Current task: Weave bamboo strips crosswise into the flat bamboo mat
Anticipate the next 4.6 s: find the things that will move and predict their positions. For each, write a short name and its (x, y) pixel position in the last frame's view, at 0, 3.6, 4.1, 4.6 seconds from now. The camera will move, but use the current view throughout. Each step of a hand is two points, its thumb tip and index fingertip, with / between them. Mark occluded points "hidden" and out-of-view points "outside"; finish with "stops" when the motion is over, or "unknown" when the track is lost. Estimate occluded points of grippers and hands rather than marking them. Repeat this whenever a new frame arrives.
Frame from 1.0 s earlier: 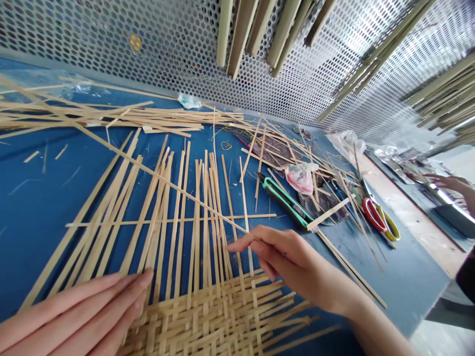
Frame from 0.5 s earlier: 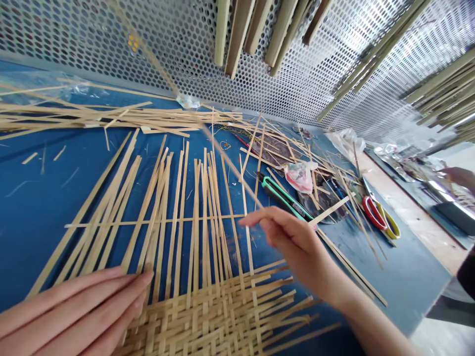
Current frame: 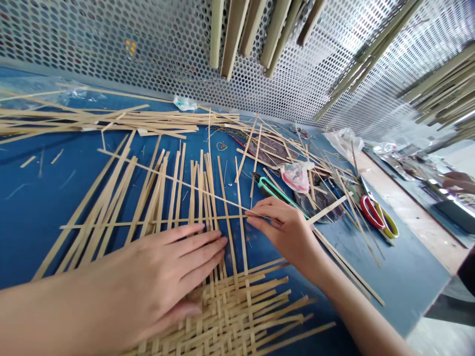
long thin bamboo strip: (180, 182) (147, 189) (145, 191) (141, 189)
right hand: (249, 218)/(242, 217) (229, 244)/(230, 225) stops

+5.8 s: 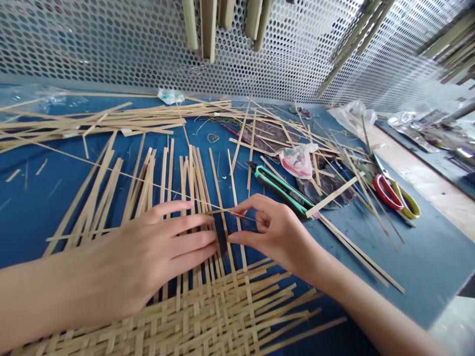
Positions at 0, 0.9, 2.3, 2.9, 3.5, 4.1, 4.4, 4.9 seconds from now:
long thin bamboo strip: (148, 183) (150, 181) (143, 187) (137, 158) (176, 138) (179, 139) (182, 146) (189, 155)
flat bamboo weft strip: (160, 221) (160, 221) (160, 221) (160, 221) (197, 212) (198, 213) (197, 213) (165, 218)
left hand: (181, 259)/(220, 251) (192, 270)/(218, 249) (180, 280)/(217, 254) (182, 288)/(216, 255) (182, 216)/(194, 211) (188, 218)/(207, 199) (188, 215)/(205, 194) (188, 174)/(198, 165)
right hand: (230, 238)/(232, 220) (229, 239)/(230, 220) (221, 247)/(222, 220) (225, 230)/(228, 205) (247, 207)/(245, 201) (247, 208)/(246, 206) stops

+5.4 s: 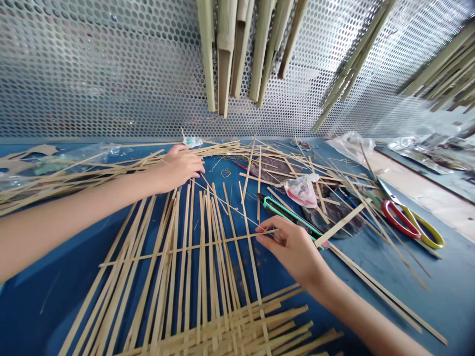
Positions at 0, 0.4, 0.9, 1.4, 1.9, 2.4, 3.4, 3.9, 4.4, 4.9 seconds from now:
long thin bamboo strip: (206, 190) (203, 184) (214, 191) (220, 197) (226, 205) (226, 206) (219, 206) stops
flat bamboo weft strip: (193, 248) (193, 247) (193, 246) (219, 241) (199, 246) (199, 245) (223, 240) (198, 245) stops
left hand: (202, 171)/(204, 175) (195, 152)/(194, 161) (206, 195)/(204, 194) (220, 237)/(213, 235) (224, 229)/(222, 235) (223, 228)/(223, 237) (218, 235)/(225, 233) (213, 220)/(222, 230) (221, 219)/(221, 227) (222, 216)/(222, 231)
right hand: (259, 235)/(256, 235) (259, 236)/(256, 236) (259, 236)/(257, 236) (259, 236)/(257, 235) (259, 236)/(256, 236) (257, 236)/(256, 235) (251, 241)/(255, 235) (249, 241)/(254, 236) (249, 241)/(253, 236) (253, 238)/(254, 236)

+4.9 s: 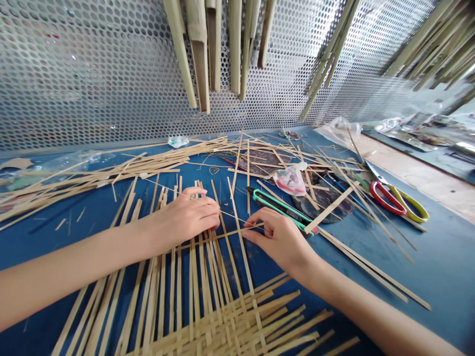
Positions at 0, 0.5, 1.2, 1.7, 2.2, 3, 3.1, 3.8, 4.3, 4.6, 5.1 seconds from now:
left hand: (209, 214)/(212, 228) (212, 217)/(213, 228) (194, 218)/(202, 233) (195, 228)/(200, 239) (191, 227)/(204, 236) (195, 224)/(204, 235) (195, 225)/(205, 235) (197, 223)/(205, 234) (199, 222)/(204, 230) (199, 222)/(206, 230) (188, 220)/(204, 229)

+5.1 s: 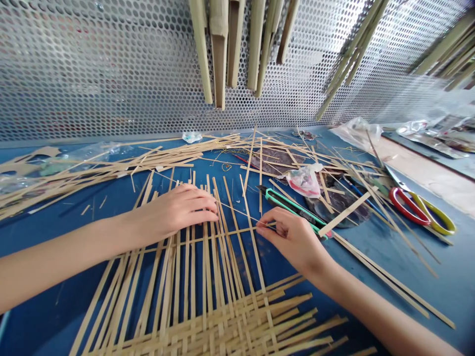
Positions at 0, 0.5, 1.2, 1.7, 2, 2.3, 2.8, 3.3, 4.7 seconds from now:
long thin bamboo strip: (217, 202) (213, 199) (213, 199) (215, 197) (212, 198) (206, 224) (188, 249) (160, 230) (166, 236)
flat bamboo weft strip: (197, 240) (196, 240) (194, 242) (193, 247) (181, 253) (181, 258) (178, 274) (184, 275) (189, 333)
left hand: (202, 213)/(216, 223) (186, 214)/(190, 232) (124, 249)/(139, 251) (114, 249)/(114, 254) (99, 254)/(98, 266) (98, 265)/(102, 270) (88, 286)/(90, 297) unknown
right hand: (259, 228)/(258, 231) (259, 227)/(258, 231) (258, 228)/(258, 230) (256, 235)/(256, 227) (256, 238)/(254, 234) (262, 241)/(258, 241) (268, 256)/(264, 261) (248, 254)/(237, 258) (233, 278)/(233, 291)

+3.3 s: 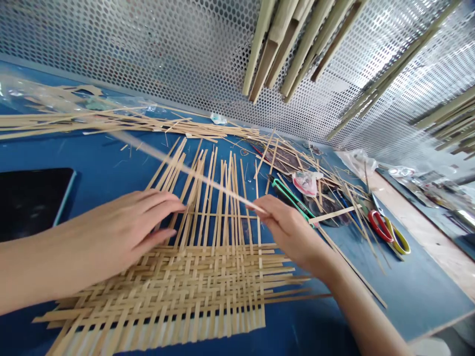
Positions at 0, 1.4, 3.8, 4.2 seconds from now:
long thin bamboo strip: (194, 174) (197, 180) (178, 195) (147, 217)
flat bamboo weft strip: (204, 214) (204, 249) (188, 240) (185, 240)
right hand: (258, 210)/(246, 214) (242, 224)/(239, 234) (221, 266)/(230, 235) (199, 283)/(209, 244)

